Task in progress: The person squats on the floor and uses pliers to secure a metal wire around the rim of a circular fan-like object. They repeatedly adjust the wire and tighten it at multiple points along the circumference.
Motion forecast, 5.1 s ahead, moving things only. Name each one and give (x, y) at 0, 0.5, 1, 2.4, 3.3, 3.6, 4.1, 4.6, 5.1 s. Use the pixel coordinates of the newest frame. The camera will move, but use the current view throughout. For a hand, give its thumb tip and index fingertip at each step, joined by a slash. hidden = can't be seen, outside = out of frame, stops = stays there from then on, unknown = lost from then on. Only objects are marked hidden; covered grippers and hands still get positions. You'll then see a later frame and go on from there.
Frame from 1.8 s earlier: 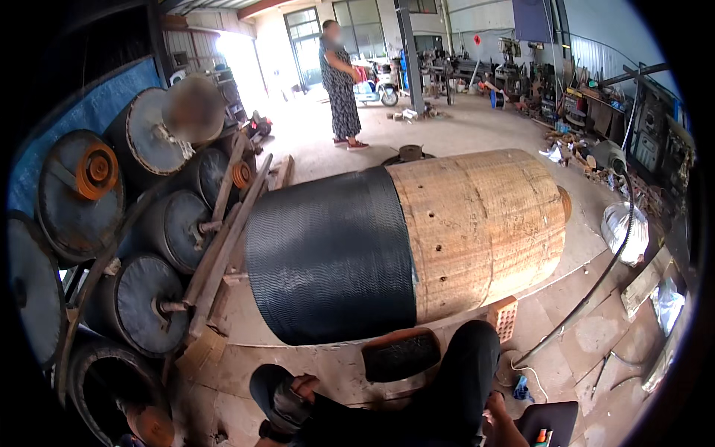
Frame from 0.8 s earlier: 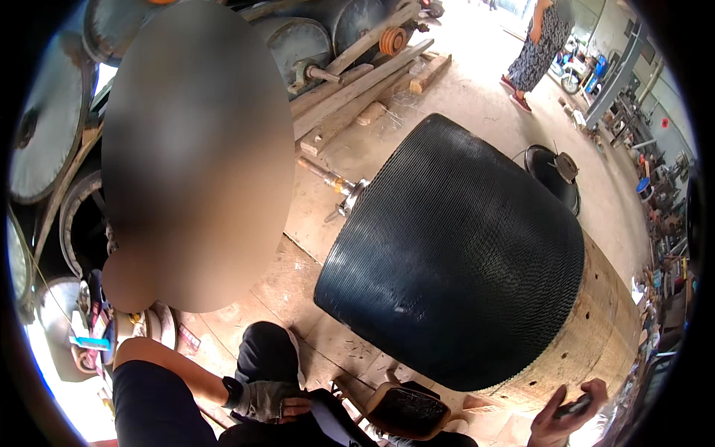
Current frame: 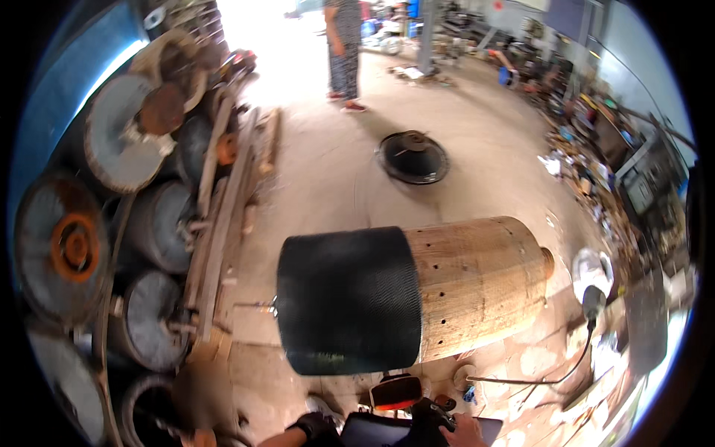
black-handled pliers: (439, 416) (387, 415) (325, 421) (200, 313) (247, 175) (287, 148) (298, 158) (288, 172) (270, 181)
left hand: (328, 429)/(326, 423) (337, 436)/(337, 430) (306, 436)/(309, 436) (196, 331)/(198, 321) (237, 182)/(244, 187) (286, 153)/(290, 158) (299, 160)/(300, 161) (294, 169)/(292, 173) (271, 178)/(272, 183)
right hand: (441, 428)/(451, 413) (388, 427)/(397, 416) (326, 432)/(337, 418) (211, 322)/(205, 312) (248, 186)/(251, 177) (278, 152)/(281, 150) (303, 145)/(306, 148) (285, 168)/(289, 170) (271, 178)/(268, 177)

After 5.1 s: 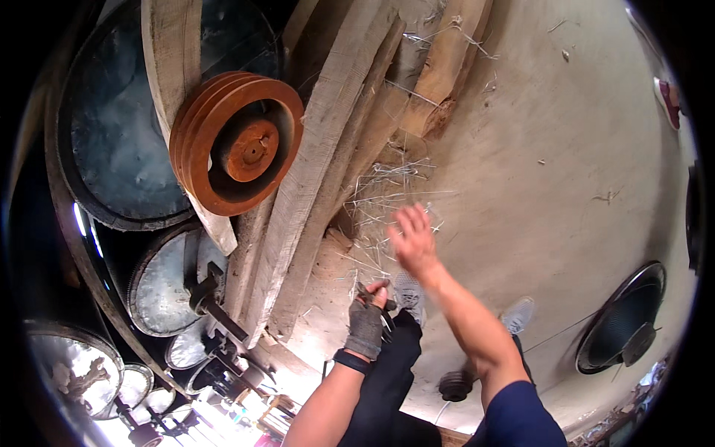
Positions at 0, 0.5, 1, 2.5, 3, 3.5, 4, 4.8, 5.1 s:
black-handled pliers: (378, 301) (381, 307) (355, 303) hidden hidden hidden hidden hidden hidden
thin silver tie wire: hidden (392, 293) (339, 280) hidden hidden hidden hidden hidden hidden
left hand: (384, 289)/(386, 284) (378, 292)/(380, 287) (341, 283)/(348, 286) unknown
right hand: (396, 238)/(391, 224) (412, 306)/(403, 295) (450, 210)/(453, 200) unknown

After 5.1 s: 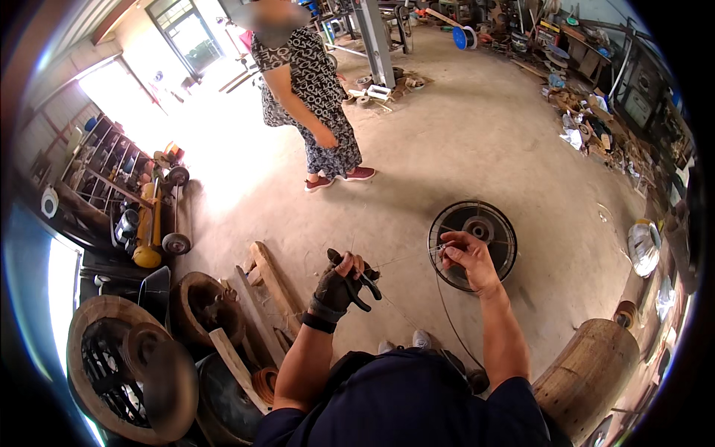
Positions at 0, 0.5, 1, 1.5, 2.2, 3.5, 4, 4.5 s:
black-handled pliers: (356, 277) (349, 269) (374, 261) (424, 227) (444, 271) hidden hidden hidden
long dark serrated wire strip: (452, 324) (452, 324) (452, 324) (452, 324) (452, 324) (454, 316) (456, 313) (463, 302)
thin silver tie wire: (374, 264) (397, 259) (416, 256) (438, 209) hidden hidden hidden hidden
bent thin silver tie wire: (438, 247) (435, 255) (450, 263) (451, 228) (459, 319) hidden hidden hidden
left hand: (346, 254)/(353, 270) (340, 252)/(345, 264) (382, 243)/(384, 251) (431, 216)/(429, 221) (448, 274)/(446, 279) (432, 240)/(430, 236) (431, 234)/(430, 232) (436, 222)/(435, 221)
right hand: (448, 249)/(444, 239) (439, 265)/(439, 269) (449, 251)/(451, 256) (439, 235)/(443, 227) (451, 319)/(447, 320) (437, 324)/(450, 321) (439, 310)/(441, 310) (444, 299)/(447, 296)

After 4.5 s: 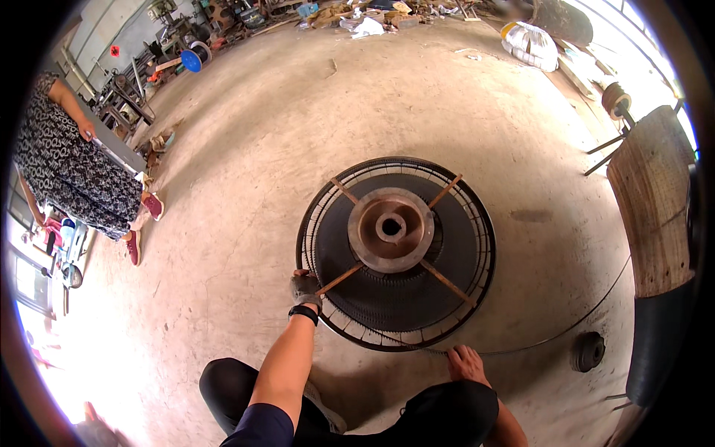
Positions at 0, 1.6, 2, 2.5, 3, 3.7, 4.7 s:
long dark serrated wire strip: (503, 352) (508, 378) (510, 370) (529, 336) (542, 316) hidden hidden
left hand: (310, 274)/(306, 272) (417, 279)/(410, 269) (411, 284)/(406, 271) (373, 287)/(377, 268) (405, 299)/(410, 281) (439, 270)/(426, 262) (441, 334)/(443, 311)
right hand: (450, 360)/(450, 353) (456, 383)/(466, 385) (453, 382)/(460, 383) (460, 359)/(465, 348) (472, 335)/(475, 329) (475, 337)/(478, 333) (527, 317)/(525, 316)

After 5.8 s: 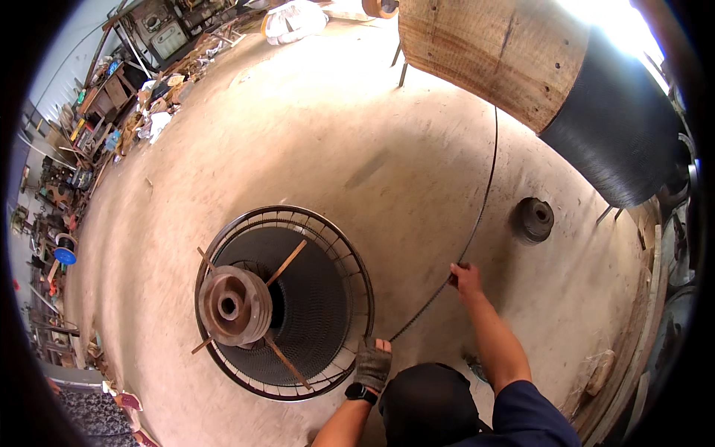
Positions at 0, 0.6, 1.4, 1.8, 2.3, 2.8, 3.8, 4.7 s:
long dark serrated wire strip: (460, 259) (460, 234) (489, 271) (465, 298) (446, 313) (431, 324) (422, 331) (452, 316)
left hand: (384, 349)/(383, 346) (393, 327)/(392, 323) (401, 383)/(399, 380) (412, 362)/(407, 360) (381, 383)/(377, 381) (255, 376)/(251, 380) (261, 384)/(261, 389) (309, 293)/(285, 288)
right hand: (452, 260)/(453, 263) (455, 230)/(457, 232) (471, 305)/(473, 305) (422, 344)/(419, 336) (412, 359)/(412, 358) (398, 367)/(395, 366) (386, 377)/(386, 375) (402, 369)/(411, 363)

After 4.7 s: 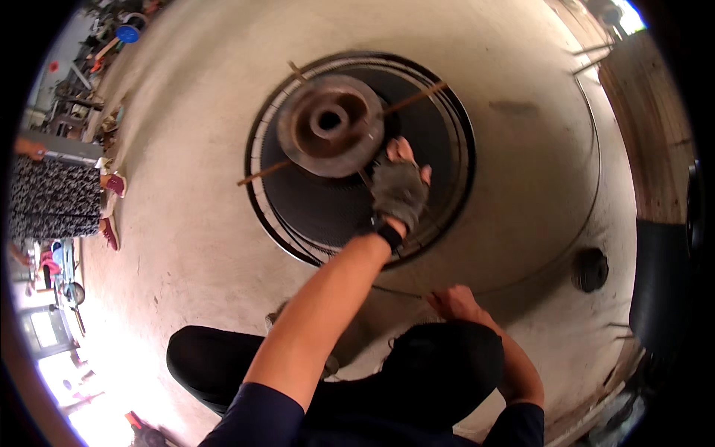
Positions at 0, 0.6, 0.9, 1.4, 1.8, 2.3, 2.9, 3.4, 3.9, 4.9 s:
round fan-like wire reel with metal hub: (360, 160) (358, 163) (356, 163) (382, 167) (369, 156) (356, 156) (355, 157) (364, 156) (370, 153) (355, 160)
long dark serrated wire strip: (503, 286) (497, 298) (497, 298) (478, 298) (483, 309) (497, 308) (505, 300) (515, 256) (483, 293) (490, 309)
left hand: (422, 166)/(400, 144) (408, 171)/(385, 161) (393, 190)/(376, 171) (362, 214)/(356, 188) (379, 179)/(368, 185) (361, 173)/(353, 180) (345, 177)/(339, 179) (333, 180)/(324, 184) (336, 206)/(339, 189) (378, 163)/(366, 173)
right hand: (427, 299)/(436, 299) (439, 300)/(449, 304) (454, 301)/(462, 304) (419, 304)/(427, 304) (418, 314)/(425, 311) (428, 311)/(430, 309) (433, 302)/(440, 303) (440, 277)/(452, 278) (421, 307)/(430, 307) (426, 307)/(432, 309)

